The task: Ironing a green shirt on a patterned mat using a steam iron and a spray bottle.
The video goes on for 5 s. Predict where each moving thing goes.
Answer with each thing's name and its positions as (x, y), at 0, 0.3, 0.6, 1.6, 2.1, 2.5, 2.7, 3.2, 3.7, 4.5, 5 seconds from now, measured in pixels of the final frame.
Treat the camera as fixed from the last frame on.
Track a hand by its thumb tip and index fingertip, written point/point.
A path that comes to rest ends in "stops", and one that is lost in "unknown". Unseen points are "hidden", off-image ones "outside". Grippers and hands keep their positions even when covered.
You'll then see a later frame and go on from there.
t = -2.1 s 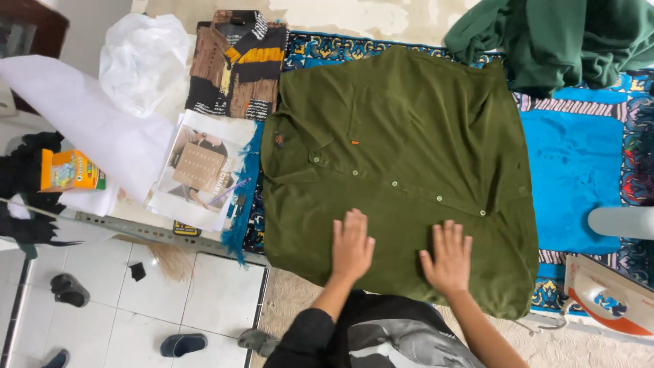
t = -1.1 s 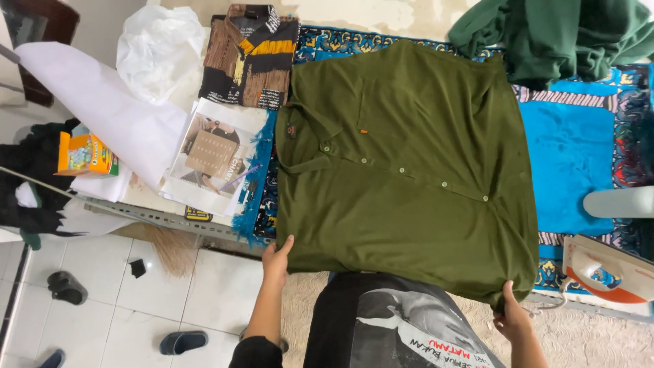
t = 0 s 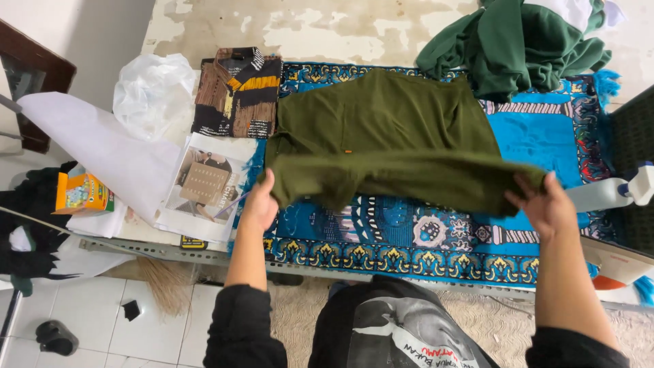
olive green button-up shirt: (388, 148) (430, 108) (378, 162) (389, 244) (383, 299) (378, 337) (399, 357) (428, 339) (398, 156) (381, 178) (381, 187)
left hand: (268, 171)/(280, 171) (236, 144)/(245, 116) (265, 217)/(267, 215) outside unknown
right hand: (553, 176)/(540, 172) (649, 161)/(631, 143) (525, 248)/(533, 253) outside unknown

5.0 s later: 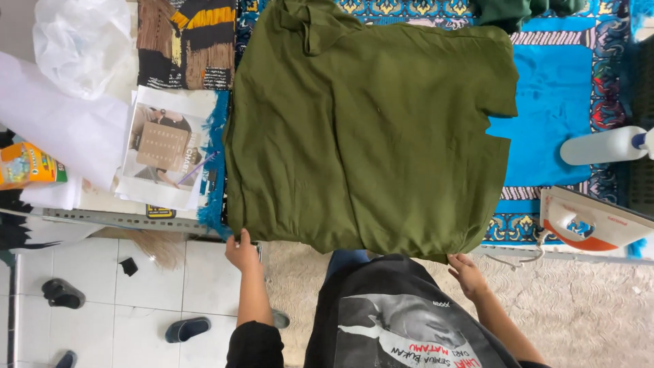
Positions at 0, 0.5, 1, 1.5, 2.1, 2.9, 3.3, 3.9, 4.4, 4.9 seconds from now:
olive green button-up shirt: (363, 138) (358, 134) (361, 131) (365, 133) (361, 135) (363, 140) (367, 136) (366, 71) outside (374, 82)
left hand: (244, 226)/(237, 229) (210, 234)/(212, 235) (210, 228)/(214, 240) (205, 224)/(203, 244) (200, 226)/(201, 236) (237, 227)/(241, 232) (224, 226)/(227, 225) (148, 79)/(166, 69) (134, 49)/(149, 45) (239, 170)/(232, 171)
right hand: (447, 252)/(444, 251) (495, 268)/(501, 253) (486, 265)/(483, 265) (516, 250)/(513, 250) (465, 295)/(464, 270) (471, 283)/(479, 289) (462, 289)/(463, 288) (618, 7)/(622, 19) outside (506, 192)/(506, 193)

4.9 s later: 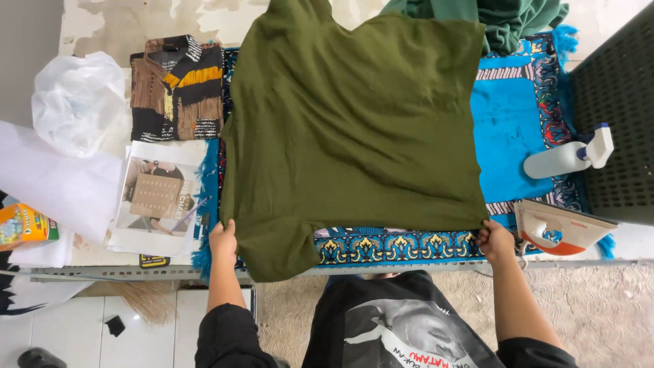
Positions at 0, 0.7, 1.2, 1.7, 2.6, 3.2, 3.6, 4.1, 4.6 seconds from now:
olive green button-up shirt: (353, 128) (356, 137) (360, 141) (363, 146) (359, 132) (357, 134) (357, 134) (357, 134) (350, 138)
left hand: (233, 217)/(226, 218) (271, 267)/(257, 263) (241, 261)/(249, 261) (253, 273)/(248, 282) (226, 200)/(222, 205) (299, 184)/(288, 169) (299, 186)/(278, 172) (299, 186)/(273, 173) (454, 121)/(476, 106)
right hand: (484, 218)/(485, 219) (485, 237)/(492, 233) (489, 241)/(492, 237) (491, 250)/(506, 239) (455, 210)/(475, 194) (455, 209)/(474, 194) (454, 207)/(474, 191) (455, 210)/(473, 191) (440, 234)/(444, 210)

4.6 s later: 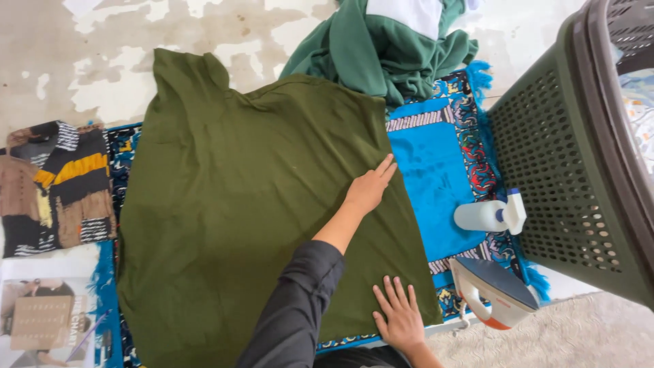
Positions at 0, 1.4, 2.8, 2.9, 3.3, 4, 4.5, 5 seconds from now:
olive green button-up shirt: (268, 215) (270, 204) (275, 204) (273, 204) (277, 202) (287, 197) stops
left hand: (371, 185)/(392, 167) (386, 193)/(388, 195) (391, 182)/(388, 183) (389, 181)/(387, 181) (394, 176)/(393, 184) (405, 193)/(394, 181) (398, 191)/(389, 187) (410, 175)/(401, 180)
right hand: (374, 312)/(374, 285) (429, 310)/(441, 303) (434, 321)/(432, 320) (434, 321)/(433, 318) (437, 323)/(437, 324) (434, 326)/(432, 329) (439, 323)/(436, 332) (437, 322)/(437, 333)

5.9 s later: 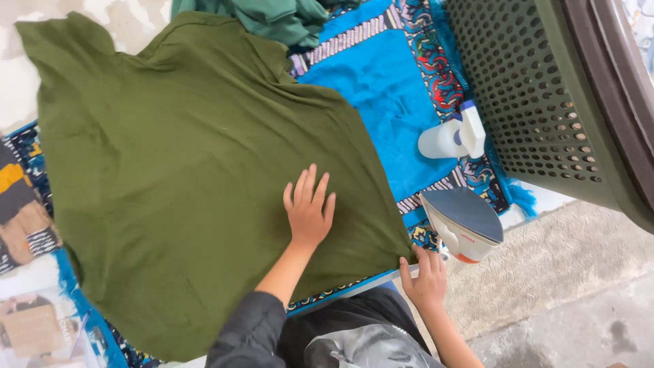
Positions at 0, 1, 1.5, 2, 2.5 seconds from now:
olive green button-up shirt: (209, 179) (211, 198) (223, 200) stops
left hand: (331, 194)/(326, 175) (173, 351)/(185, 353) (167, 346)/(174, 357) (265, 330)/(241, 319) (211, 355)/(209, 342)
right hand: (403, 259)/(414, 247) (355, 267)/(379, 235) (357, 268)/(382, 232) stops

